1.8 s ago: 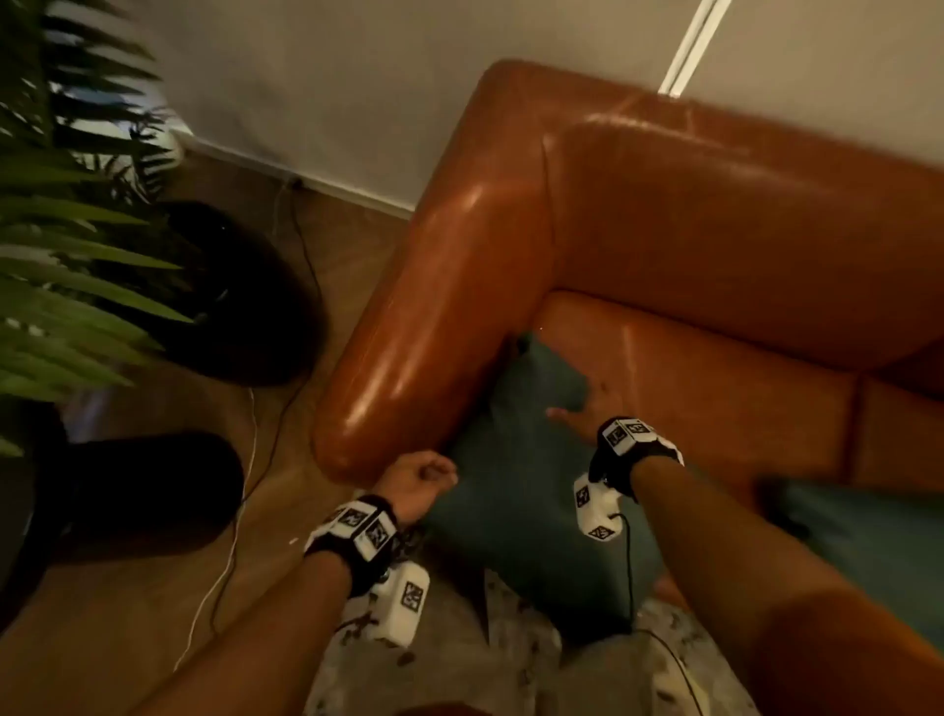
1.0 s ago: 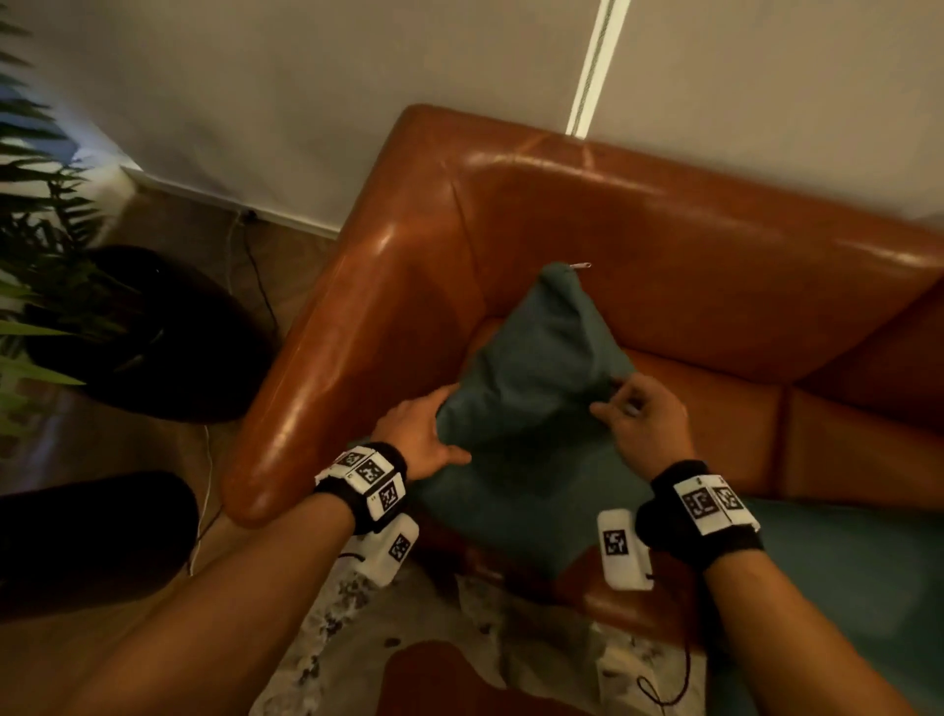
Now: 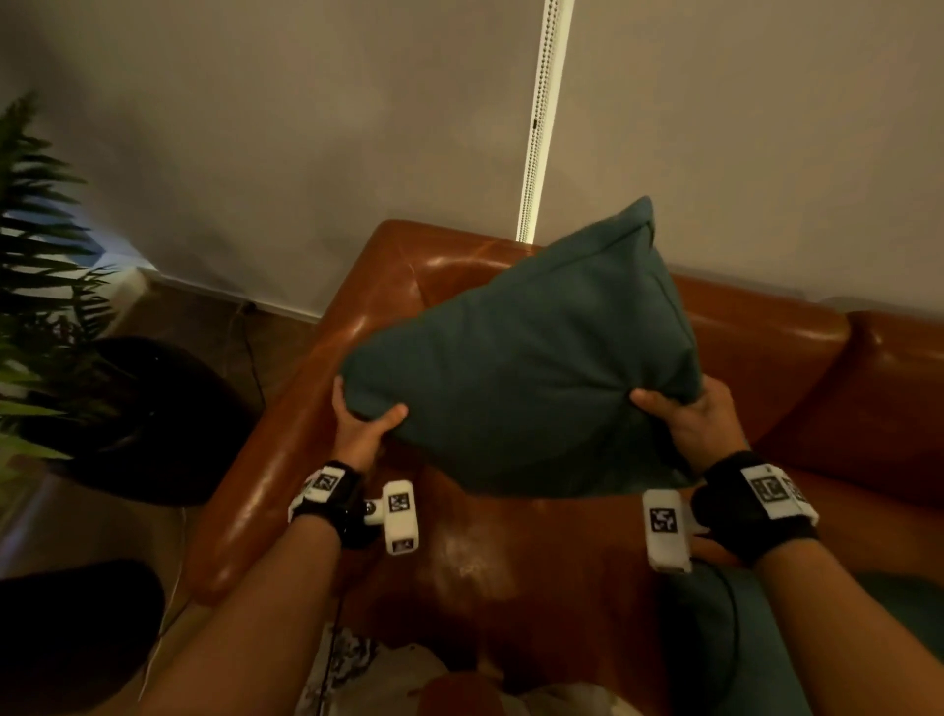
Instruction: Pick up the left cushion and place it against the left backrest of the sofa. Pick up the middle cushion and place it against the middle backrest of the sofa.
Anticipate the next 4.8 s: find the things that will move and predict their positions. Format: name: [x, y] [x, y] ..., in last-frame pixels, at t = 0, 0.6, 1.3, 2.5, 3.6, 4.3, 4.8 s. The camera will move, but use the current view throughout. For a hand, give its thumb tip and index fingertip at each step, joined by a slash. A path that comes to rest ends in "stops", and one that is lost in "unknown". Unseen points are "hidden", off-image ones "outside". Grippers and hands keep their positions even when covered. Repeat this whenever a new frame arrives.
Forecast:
teal cushion: [531, 369] [548, 398] [549, 399] [550, 387] [561, 397] [561, 404] [561, 404]
teal cushion: [767, 650] [767, 650] [767, 650] [767, 650] [767, 650] [877, 654] outside
left hand: [407, 411]/[343, 380] [476, 411]/[439, 365] [473, 441]/[453, 397] [500, 425]/[467, 390] [507, 444]/[491, 414] [545, 472]/[502, 447] [791, 672]/[722, 549]
right hand: [632, 395]/[642, 373] [604, 443]/[633, 410] [581, 468]/[630, 439] [578, 444]/[633, 421] [614, 444]/[652, 421] [710, 577]/[709, 559] outside

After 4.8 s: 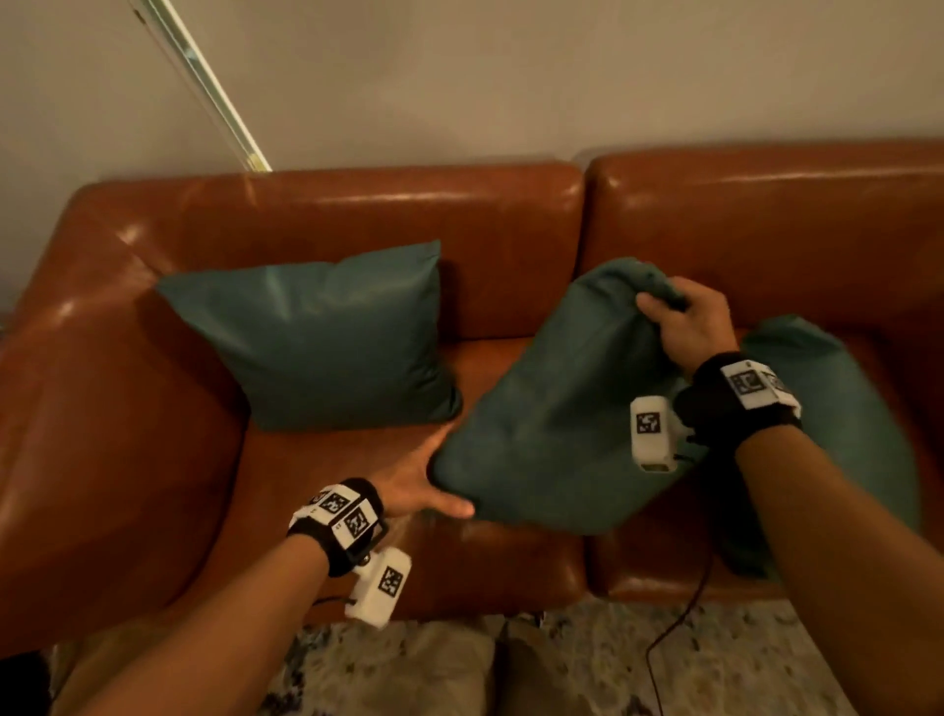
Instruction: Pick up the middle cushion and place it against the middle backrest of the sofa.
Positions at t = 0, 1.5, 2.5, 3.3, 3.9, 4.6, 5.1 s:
teal cushion: [575, 410] [626, 316] [642, 354] [597, 313] [604, 309] stops
teal cushion: [833, 435] [754, 453] [861, 414] stops
left hand: [475, 517]/[461, 425] [596, 347]/[579, 329] [616, 346]/[613, 338] [552, 354]/[484, 325] [561, 354]/[496, 320] [569, 345]/[491, 313] [571, 328]/[487, 306]
right hand: [637, 296]/[632, 290] [665, 533]/[651, 510] [729, 389]/[723, 335] [680, 340]/[691, 308] [668, 342]/[706, 306] [684, 350]/[709, 307] [670, 340]/[714, 292]

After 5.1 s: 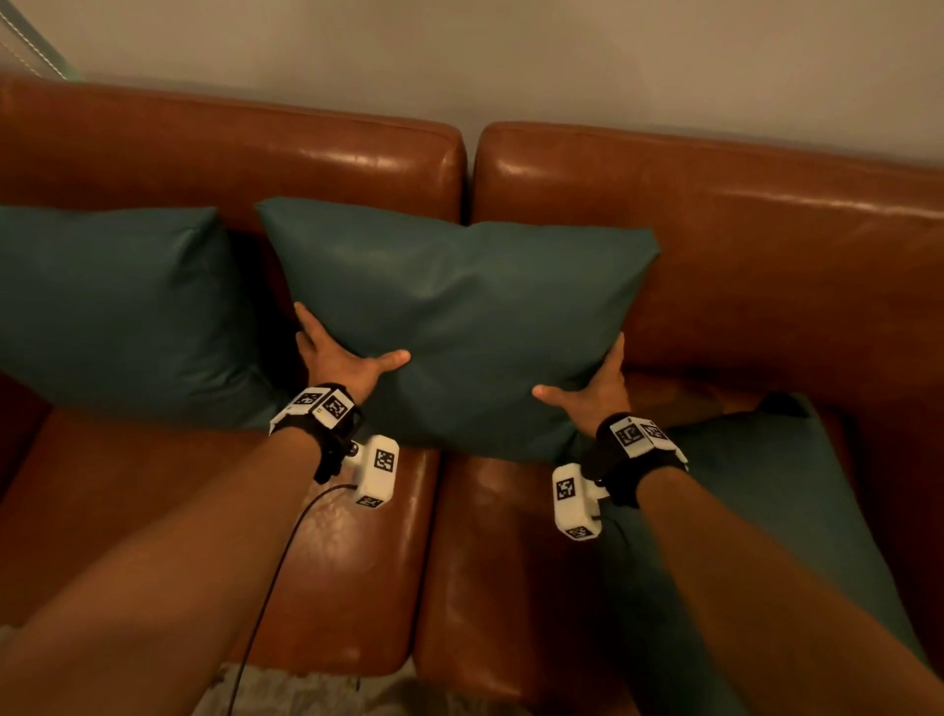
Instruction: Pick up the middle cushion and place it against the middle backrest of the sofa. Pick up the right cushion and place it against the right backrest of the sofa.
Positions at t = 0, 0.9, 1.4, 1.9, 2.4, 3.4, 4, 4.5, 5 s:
teal cushion: [760, 539] [773, 544] [761, 471] [734, 454] [804, 406] [774, 374] [767, 373] [819, 383] [819, 386]
left hand: [403, 354]/[295, 305] [569, 564]/[541, 501] [596, 606]/[490, 468] [697, 558]/[579, 459] [750, 464]/[683, 400] [764, 433]/[672, 382] [744, 441]/[658, 376] [819, 452]/[728, 395] [806, 452]/[702, 390]
right hand: [536, 391]/[619, 336] [810, 397]/[808, 390] outside [879, 535]/[894, 456] outside/[929, 412] [857, 471]/[910, 418] [887, 461]/[917, 400] outside outside

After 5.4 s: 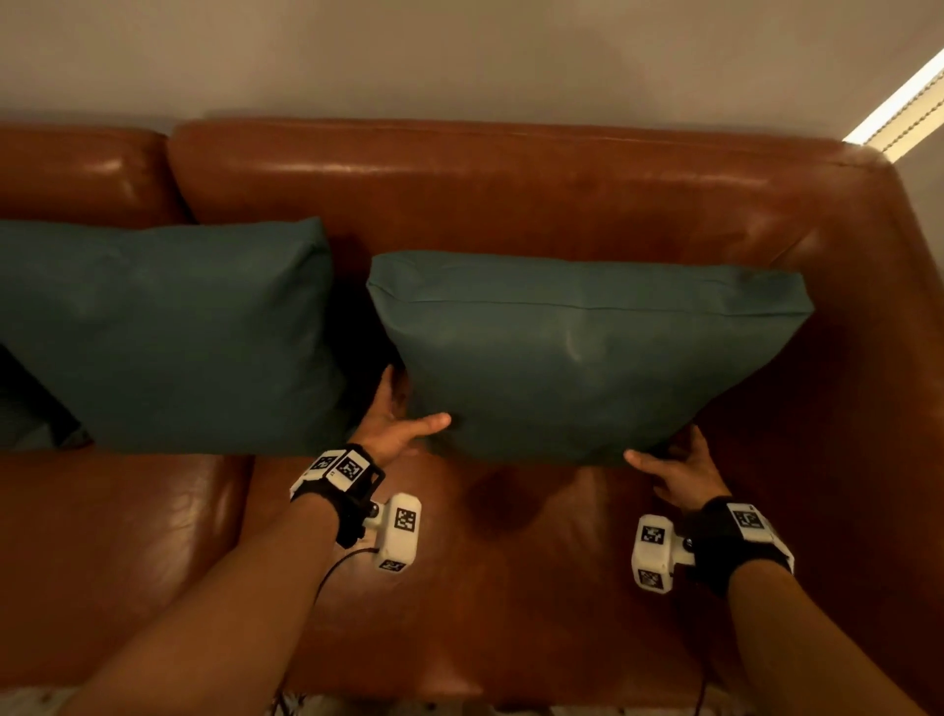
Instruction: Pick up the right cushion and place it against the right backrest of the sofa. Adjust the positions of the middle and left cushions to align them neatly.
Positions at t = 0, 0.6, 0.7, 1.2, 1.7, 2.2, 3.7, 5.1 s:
teal cushion: [27, 413] [27, 413] [27, 413] [27, 413] [27, 413] [27, 413] outside outside
teal cushion: [177, 337] [177, 337] [177, 337] [166, 334] [174, 323] [165, 321] outside outside
left hand: [446, 421]/[395, 364] [113, 437]/[71, 429] [78, 416]/[29, 396] [68, 387]/[45, 339] [93, 374]/[55, 334] [93, 368]/[47, 333] outside outside
right hand: [625, 459]/[676, 419] [296, 473]/[350, 429] [249, 442]/[330, 387] [230, 394]/[302, 346] [249, 386]/[335, 344] [267, 377]/[347, 343] outside outside

